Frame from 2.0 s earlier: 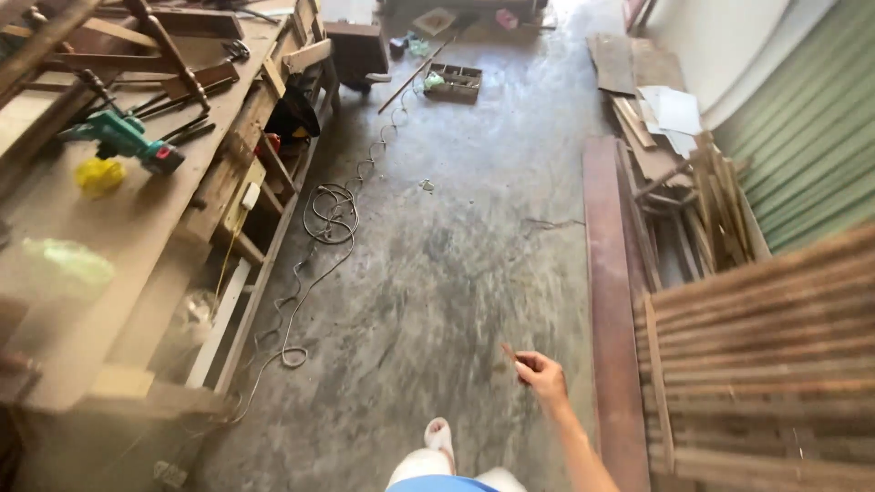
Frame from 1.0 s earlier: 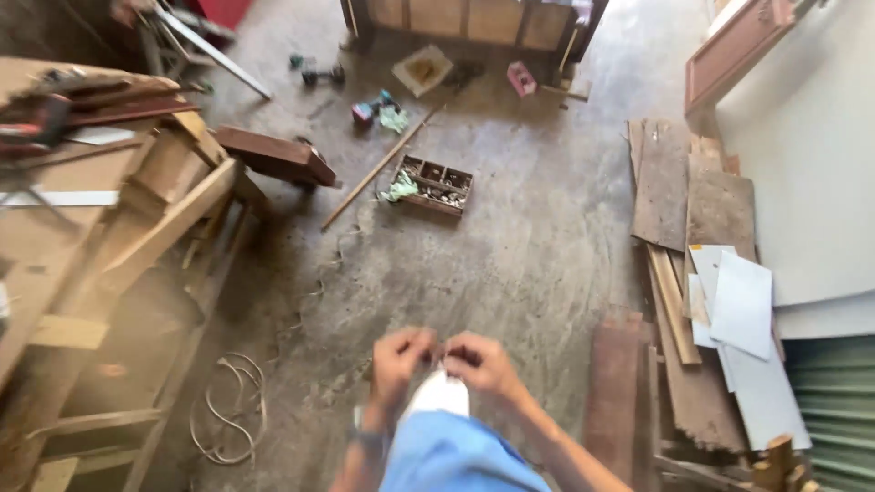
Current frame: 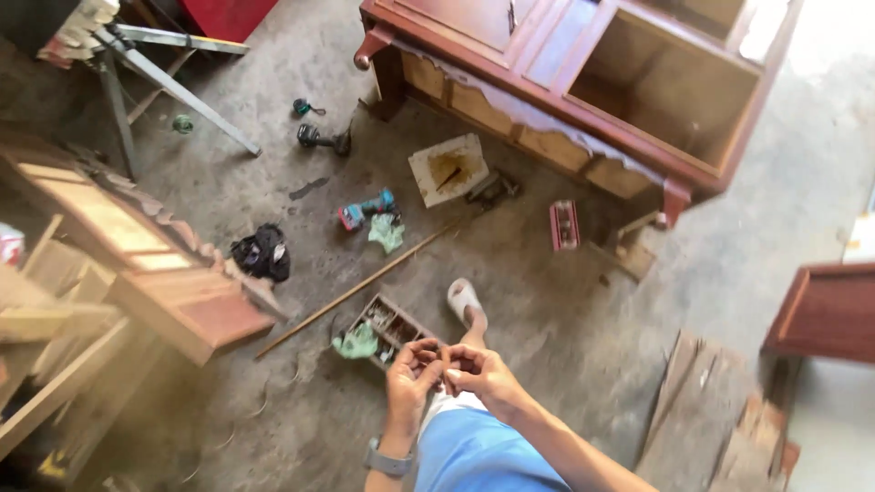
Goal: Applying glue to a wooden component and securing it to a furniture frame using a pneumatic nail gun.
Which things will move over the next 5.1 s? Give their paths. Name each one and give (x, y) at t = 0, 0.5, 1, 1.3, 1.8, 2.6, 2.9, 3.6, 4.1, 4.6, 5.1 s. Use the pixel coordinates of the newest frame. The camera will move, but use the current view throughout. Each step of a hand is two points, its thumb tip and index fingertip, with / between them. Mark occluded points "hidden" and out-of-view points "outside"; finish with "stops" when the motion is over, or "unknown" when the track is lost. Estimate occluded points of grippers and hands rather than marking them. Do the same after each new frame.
small reddish-brown wooden strip: (446, 365) (468, 171) (447, 159) (441, 168) (446, 162) (451, 174) (443, 168) (436, 171) (438, 179) (438, 165) (436, 168)
left hand: (442, 360)/(435, 341) (469, 172)/(469, 162) (445, 165)/(444, 164) (437, 174)/(439, 174) (420, 180)/(416, 180) (435, 209)/(425, 204) (436, 210)/(426, 204) (435, 210)/(426, 205) (434, 209)/(425, 206) (428, 188)/(426, 184) (440, 174)/(437, 175)
right hand: (444, 374)/(440, 360) (472, 170)/(472, 168) (456, 158)/(458, 153) (445, 162)/(442, 160) (452, 163)/(450, 162) (460, 183)/(456, 176) (450, 175)/(446, 171) (442, 173)/(441, 175) (447, 182)/(440, 180) (440, 168)/(441, 167) (438, 168)/(439, 169)

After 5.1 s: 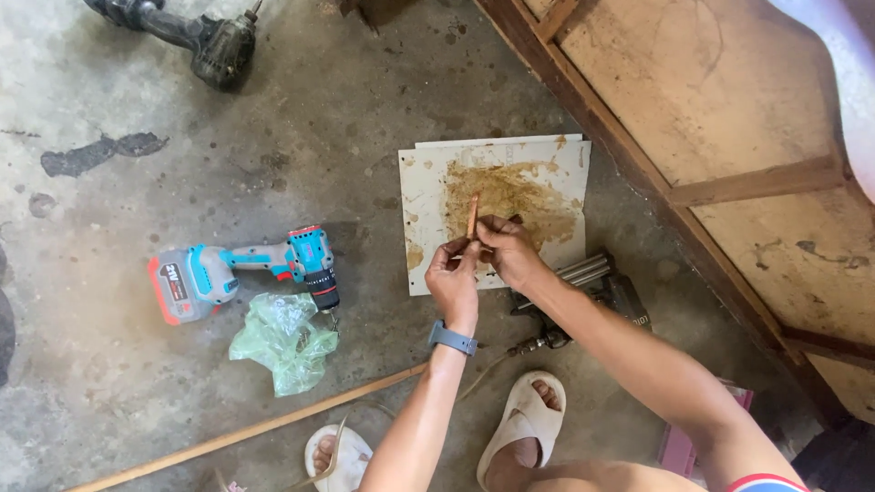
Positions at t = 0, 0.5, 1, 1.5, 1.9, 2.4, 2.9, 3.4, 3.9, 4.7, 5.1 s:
small reddish-brown wooden strip: (472, 219) (500, 177) (501, 179) (501, 179) (488, 194) (479, 203) (462, 201) (479, 156) (467, 179) (440, 217) (476, 209)
left hand: (476, 243)/(467, 239) (429, 296)/(408, 294) (418, 296)/(415, 296) (423, 295)/(419, 294) (425, 295)/(419, 295) (425, 293)/(419, 294) (424, 291)/(420, 293) (420, 290)/(417, 293) (423, 291)/(419, 294) (422, 289)/(419, 291) (422, 271)/(419, 265)
right hand: (475, 222)/(476, 223) (505, 185)/(513, 188) (504, 192)/(510, 194) (499, 212)/(503, 195) (496, 231)/(495, 212) (493, 236)/(488, 221) (474, 222)/(475, 215) (486, 180)/(491, 167) (477, 191)/(482, 193) (450, 222)/(451, 222) (474, 219)/(477, 212)

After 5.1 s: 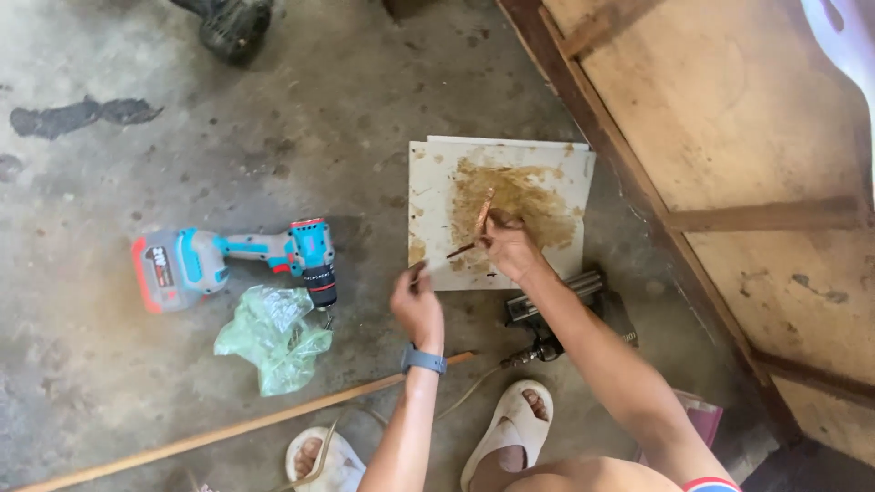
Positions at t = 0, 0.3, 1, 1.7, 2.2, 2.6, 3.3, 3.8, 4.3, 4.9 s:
small reddish-brown wooden strip: (484, 213) (484, 210) (481, 222) (473, 210) (476, 208) (476, 206) (480, 194) (467, 190) (549, 185) (487, 200)
left hand: (426, 271)/(423, 264) (463, 238)/(463, 225) (481, 241)/(479, 243) (419, 285)/(388, 280) (422, 284)/(392, 283) stops
right hand: (481, 222)/(484, 216) (485, 221)/(485, 221) (482, 230)/(477, 230) (477, 223)/(480, 219) (483, 216)/(488, 215) (488, 212)/(491, 214) (487, 189)/(497, 190) (478, 199)/(481, 176) (545, 202)/(538, 195) (490, 206)/(495, 204)

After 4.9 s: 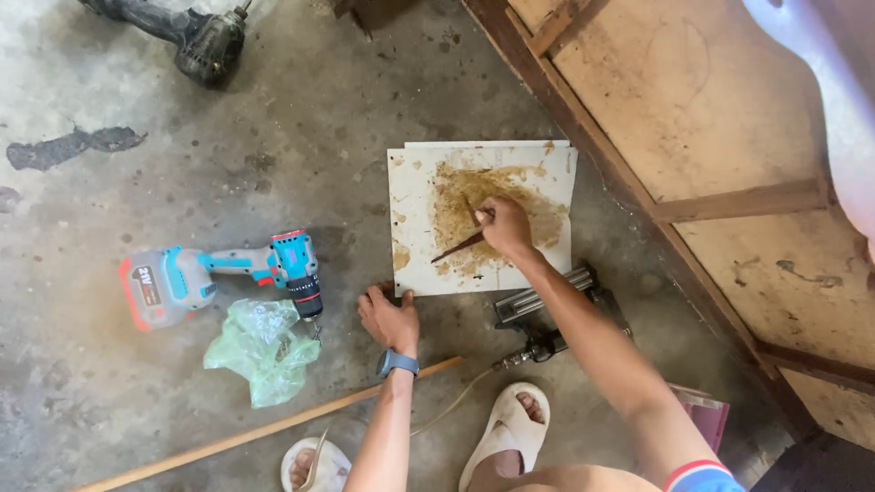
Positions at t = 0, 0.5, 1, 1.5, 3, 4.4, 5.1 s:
small reddish-brown wooden strip: (472, 209) (462, 206) (464, 206) (460, 198) (472, 205) (492, 186) (622, 174)
right hand: (475, 215)/(480, 213) (468, 218)/(476, 214) (470, 221)/(477, 220) (463, 215)/(469, 219) (489, 229)/(485, 210) (505, 213)/(508, 187) (614, 199)/(598, 203)

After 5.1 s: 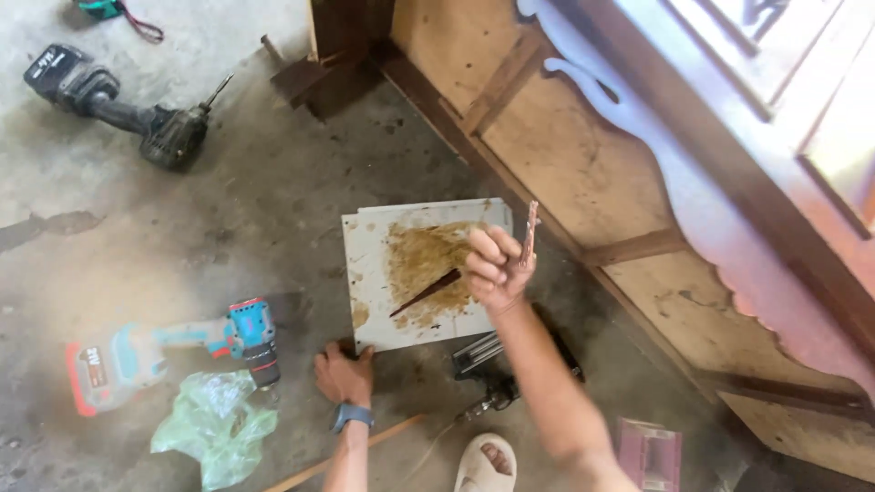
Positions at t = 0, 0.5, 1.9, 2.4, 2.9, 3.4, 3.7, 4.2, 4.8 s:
small reddish-brown wooden strip: (529, 232) (543, 262) (412, 90) (376, 73) (401, 166) (411, 148) (408, 105) (380, 62) (399, 76)
green plastic bag: (217, 426) (217, 426) (217, 426) (217, 426) (191, 378) (164, 387) stops
blue and gray cordless drill: (175, 347) (175, 347) (175, 347) (175, 347) (175, 347) (137, 325) (106, 314) (118, 307) (118, 307)
left hand: (370, 351)/(345, 349) (355, 323)/(343, 324) outside (232, 105)/(249, 124) (279, 368)/(247, 372) (232, 371)/(192, 364) (190, 380)/(146, 365) (355, 129)/(362, 142) (382, 72)/(387, 63)
right hand: (525, 253)/(515, 257) (537, 283)/(529, 283) (414, 105)/(413, 110) (403, 84)/(394, 97) (421, 164)/(425, 176) (424, 154)/(429, 152) (415, 122)/(417, 128) (402, 68)/(401, 73) (419, 86)/(414, 92)

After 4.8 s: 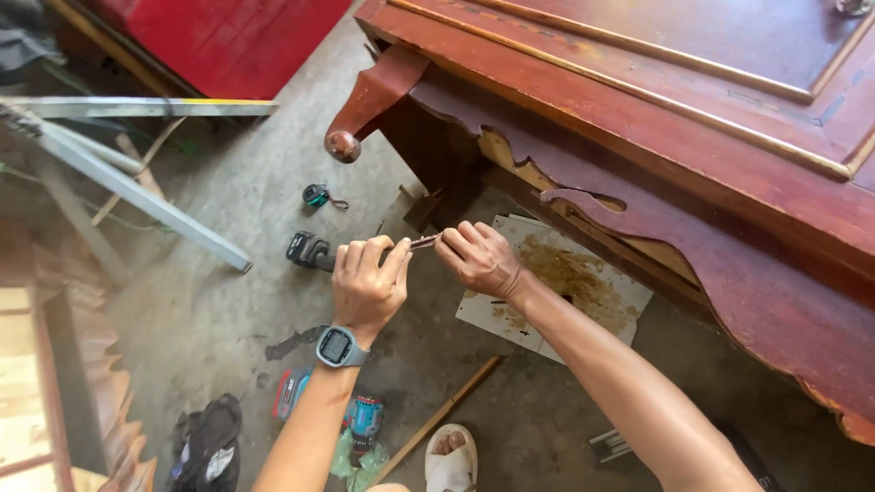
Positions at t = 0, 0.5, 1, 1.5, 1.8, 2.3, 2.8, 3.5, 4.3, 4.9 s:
small reddish-brown wooden strip: (422, 243) (422, 231) (421, 216) (431, 220) (434, 231) (439, 267) (443, 277) (493, 244) (394, 149) (395, 159)
left hand: (408, 248)/(408, 243) (409, 234)/(405, 234) (404, 227)/(402, 223) (415, 236)/(411, 232) (416, 245)/(418, 241) (429, 266)/(418, 267) (441, 271)/(424, 270) (393, 220)/(420, 226) (357, 290)/(377, 290) (356, 302)/(378, 303)
right hand: (440, 244)/(443, 244) (438, 227)/(444, 232) (453, 225)/(457, 234) (448, 209)/(450, 212) (445, 213)/(446, 213) (448, 262)/(442, 262) (445, 280)/(446, 279) (485, 258)/(485, 261) (391, 155)/(396, 151) (393, 147)/(393, 144)

